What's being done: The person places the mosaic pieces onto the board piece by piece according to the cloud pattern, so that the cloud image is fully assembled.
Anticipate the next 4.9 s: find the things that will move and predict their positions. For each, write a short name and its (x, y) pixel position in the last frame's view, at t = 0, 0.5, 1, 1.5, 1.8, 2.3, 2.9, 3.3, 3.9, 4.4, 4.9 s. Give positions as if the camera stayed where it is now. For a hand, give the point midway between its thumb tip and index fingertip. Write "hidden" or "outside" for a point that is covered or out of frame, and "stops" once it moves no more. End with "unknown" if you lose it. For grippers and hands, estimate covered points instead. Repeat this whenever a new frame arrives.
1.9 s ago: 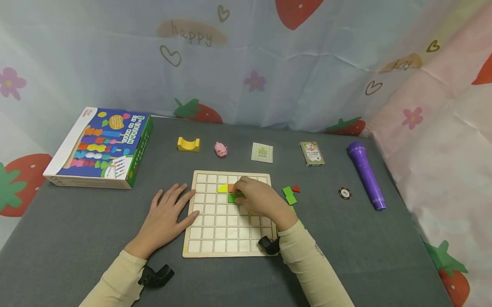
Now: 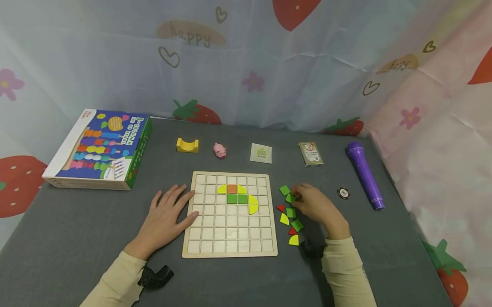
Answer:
green square tile: (291, 199) (272, 194) (242, 196) (222, 199) stops
green square tile: (284, 190) (284, 190) (284, 190) (284, 190) (284, 190) (284, 190) (284, 190) (284, 190) (284, 189) (281, 186) (247, 199)
right hand: (285, 197) (269, 193) (241, 195) (225, 196) (223, 197) (221, 198) (240, 186) (274, 181) (277, 187) (274, 186) (248, 199)

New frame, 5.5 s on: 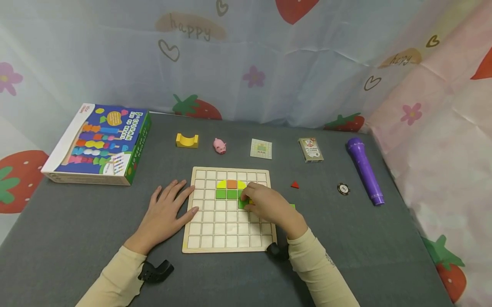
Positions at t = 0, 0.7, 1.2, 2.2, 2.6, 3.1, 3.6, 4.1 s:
green square tile: (293, 206) (293, 206) (293, 206) (291, 207) (289, 201) (286, 198) (254, 197) (233, 202)
right hand: (241, 202) (240, 204) (272, 184) (285, 200) (285, 201) (282, 198) (253, 197) (233, 201)

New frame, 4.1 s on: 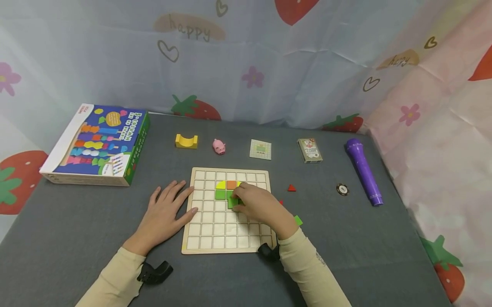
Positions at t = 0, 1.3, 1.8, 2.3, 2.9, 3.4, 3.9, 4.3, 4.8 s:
green square tile: (298, 220) (298, 220) (296, 220) (294, 215) (273, 201) (229, 204) (221, 204) stops
right hand: (232, 202) (261, 196) (292, 216) (289, 213) (269, 201) (230, 203) (222, 204) stops

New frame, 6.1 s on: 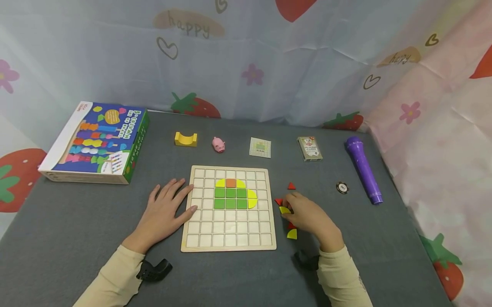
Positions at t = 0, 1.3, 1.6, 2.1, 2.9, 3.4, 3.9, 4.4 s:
yellow quarter-circle tile: (284, 210) (209, 192) stops
yellow quarter-circle tile: (292, 234) (292, 234) (292, 234) (292, 234) (292, 234) (292, 234) (291, 231) (289, 221)
right hand: (277, 208) (209, 190) (208, 191) (208, 192) (262, 187) (273, 199) (288, 224) (282, 219)

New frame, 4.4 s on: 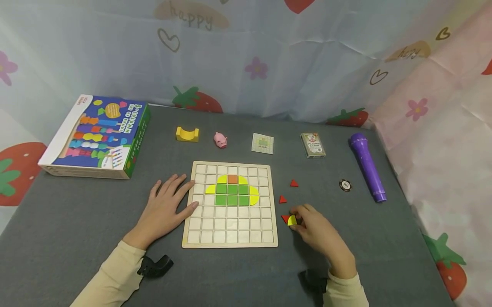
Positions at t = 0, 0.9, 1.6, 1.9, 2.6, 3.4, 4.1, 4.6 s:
yellow quarter-circle tile: (292, 220) (264, 203) (209, 198) stops
right hand: (284, 217) (260, 202) (209, 197) (207, 197) (207, 199) (212, 193) (288, 179) (282, 183)

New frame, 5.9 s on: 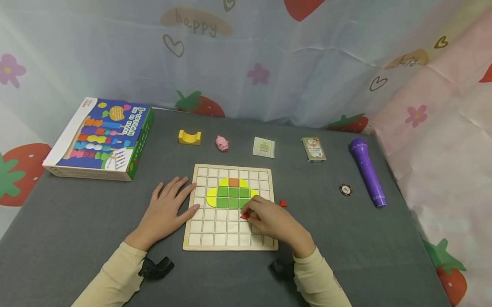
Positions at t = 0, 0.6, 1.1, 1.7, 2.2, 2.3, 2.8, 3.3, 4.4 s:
red triangle tile: (283, 204) (283, 204) (283, 204) (283, 203) (280, 201) (274, 200) (241, 208) (231, 215) (232, 217)
right hand: (243, 213) (244, 212) (278, 199) (276, 201) (271, 199) (266, 200) (236, 208) (229, 213) (246, 204)

